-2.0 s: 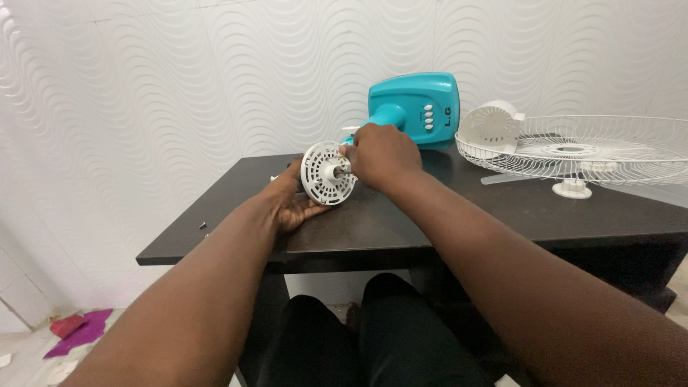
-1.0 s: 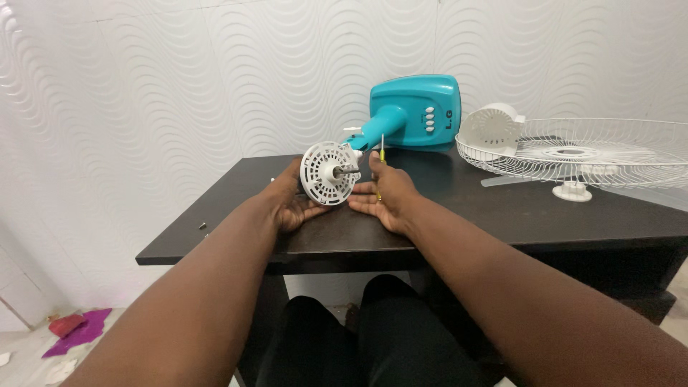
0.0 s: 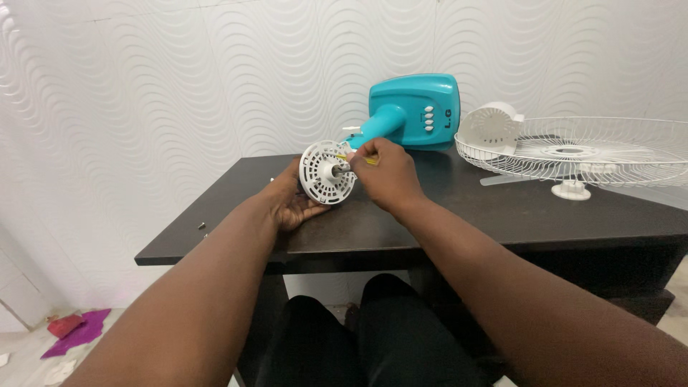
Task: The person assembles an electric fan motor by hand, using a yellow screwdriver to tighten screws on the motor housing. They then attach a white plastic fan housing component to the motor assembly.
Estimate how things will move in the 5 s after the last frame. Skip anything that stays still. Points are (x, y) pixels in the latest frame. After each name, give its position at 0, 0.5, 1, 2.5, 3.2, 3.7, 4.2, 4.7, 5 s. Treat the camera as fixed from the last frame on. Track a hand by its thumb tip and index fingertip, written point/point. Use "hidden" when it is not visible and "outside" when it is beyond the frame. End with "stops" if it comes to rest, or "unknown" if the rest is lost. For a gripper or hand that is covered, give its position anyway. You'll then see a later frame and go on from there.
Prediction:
yellow screwdriver: (359, 159) (359, 157) (342, 158) (361, 155) (353, 167) (351, 167) (350, 166) (356, 163) (374, 158)
small metal screw: (201, 226) (201, 226) (201, 226) (201, 226) (201, 226) (222, 207) (244, 188) (267, 167) (310, 141)
left hand: (310, 154)/(324, 179) (308, 156)/(324, 176) (309, 154)/(325, 178) (295, 148)/(309, 186) (296, 151)/(315, 182) (284, 162)/(280, 188) (204, 219)/(184, 225) (271, 164)/(264, 167) (309, 145)/(309, 137)
right hand: (353, 157)/(361, 159) (351, 159)/(359, 156) (346, 150)/(356, 158) (354, 158)/(345, 168) (332, 165)/(349, 181) (333, 164)/(349, 182) (330, 165)/(346, 183) (339, 189)/(345, 182) (358, 174)/(362, 173)

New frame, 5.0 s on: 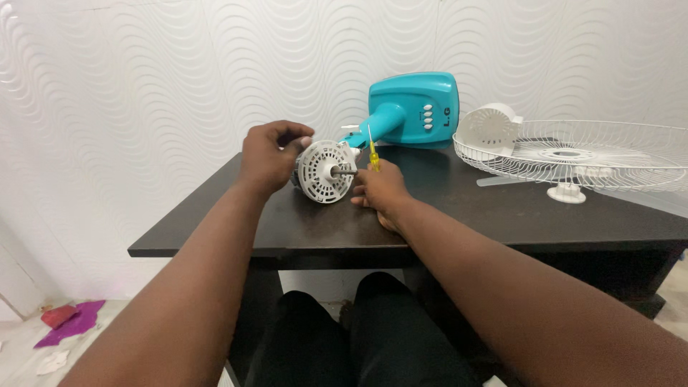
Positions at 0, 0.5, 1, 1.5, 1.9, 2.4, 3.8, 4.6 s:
fan motor with round white housing and teal stand: (326, 171) (339, 183) (340, 183) (326, 172) (327, 172) (319, 165) stops
yellow screwdriver: (373, 156) (376, 148) (375, 152) (378, 160) (374, 161) (374, 159) (349, 151) (337, 148)
small metal screw: (310, 138) (359, 154) (358, 158) hidden hidden hidden hidden hidden
left hand: (308, 141)/(309, 133) (359, 165)/(356, 161) (353, 165)/(354, 159) (304, 155)/(313, 167) (319, 149)/(315, 166) (301, 141)/(312, 164) stops
right hand: (357, 172)/(360, 171) (367, 155)/(362, 165) (365, 159)/(360, 165) (364, 160)/(361, 165) (360, 162)/(357, 170) (358, 161)/(354, 166) (344, 164)/(343, 151) (346, 159)/(337, 150)

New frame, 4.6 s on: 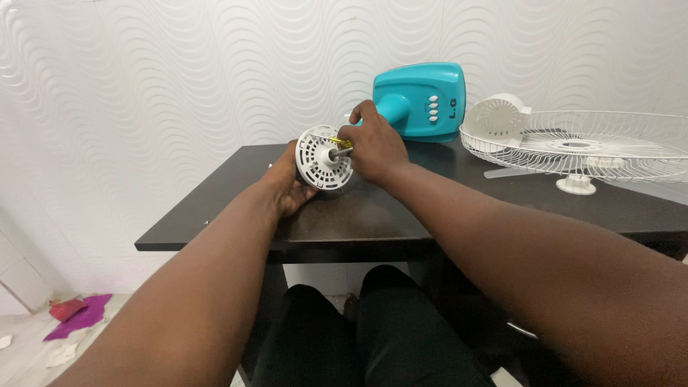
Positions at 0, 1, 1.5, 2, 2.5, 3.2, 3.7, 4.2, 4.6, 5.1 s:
yellow screwdriver: (341, 142) (366, 166) (369, 164) (368, 162) stops
right hand: (350, 152)/(340, 143) (368, 171)/(374, 163) (365, 171)/(367, 162) (365, 166)/(366, 149) (369, 165)/(371, 146) (369, 157)/(383, 147) (372, 153)/(386, 146) (371, 160)/(382, 148) (367, 155)/(387, 153) (375, 153)/(392, 152)

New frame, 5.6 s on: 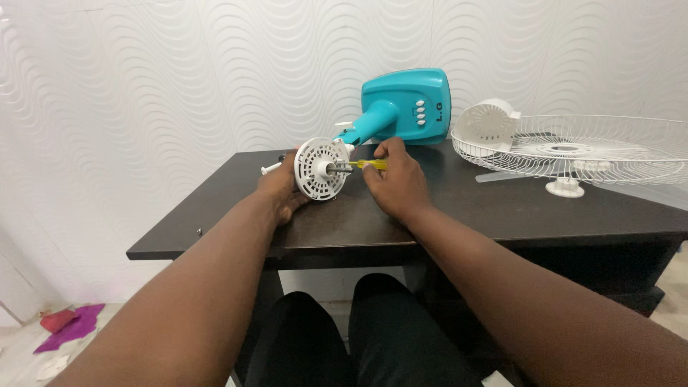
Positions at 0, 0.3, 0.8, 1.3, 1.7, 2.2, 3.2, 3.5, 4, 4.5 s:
fan motor with round white housing and teal stand: (320, 169) (321, 169) (320, 169) (321, 169) (321, 170) (320, 170) (304, 168) stops
yellow screwdriver: (363, 164) (359, 167) (360, 166) (363, 168) (361, 171) (353, 172) (341, 183) (341, 188) stops
left hand: (299, 146)/(311, 165) (300, 147)/(313, 165) (300, 147)/(311, 165) (299, 149)/(312, 165) (301, 150)/(313, 168) (294, 148)/(303, 169) (265, 152)/(281, 169) (265, 151)/(288, 176) (262, 155)/(280, 175) (247, 203)/(238, 193)
right hand: (366, 160)/(379, 157) (363, 160)/(383, 172) (361, 165)/(376, 171) (358, 171)/(372, 167) (357, 168)/(371, 175) (357, 166)/(373, 186) (342, 187)/(355, 192) (341, 192)/(355, 193) stops

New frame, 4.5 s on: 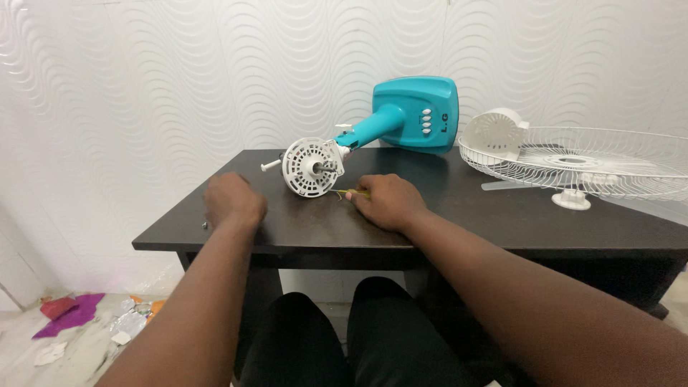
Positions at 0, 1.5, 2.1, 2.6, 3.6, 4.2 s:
small metal screw: (205, 225) (343, 188) hidden hidden hidden hidden
left hand: (252, 198)/(244, 189) (350, 182)/(345, 184) (307, 169)/(297, 178) (308, 158)/(295, 172) (313, 154)/(294, 172) (313, 154)/(295, 173)
right hand: (347, 197)/(361, 196) (348, 197)/(352, 186) (346, 186)/(349, 183) (348, 189)/(348, 183) (338, 175)/(338, 168) (333, 175)/(338, 173)

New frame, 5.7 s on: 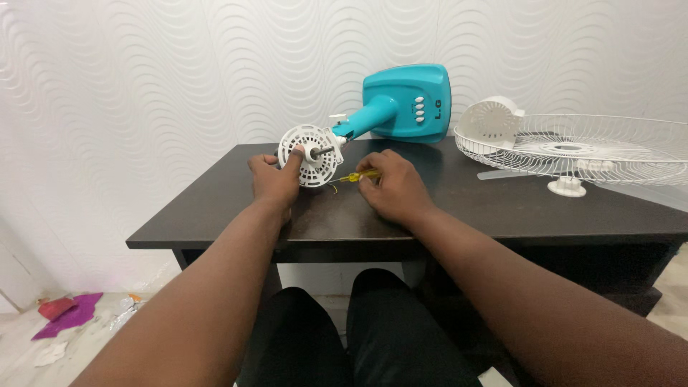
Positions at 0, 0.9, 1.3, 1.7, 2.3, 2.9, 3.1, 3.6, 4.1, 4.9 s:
right hand: (363, 181)/(361, 171) (354, 182)/(349, 168) (347, 178)/(355, 164) (345, 177)/(363, 174) (348, 177)/(366, 165) (345, 175)/(357, 158) (346, 174)/(369, 172) (343, 179)/(364, 172) (343, 177)/(360, 164) (347, 181)/(356, 162)

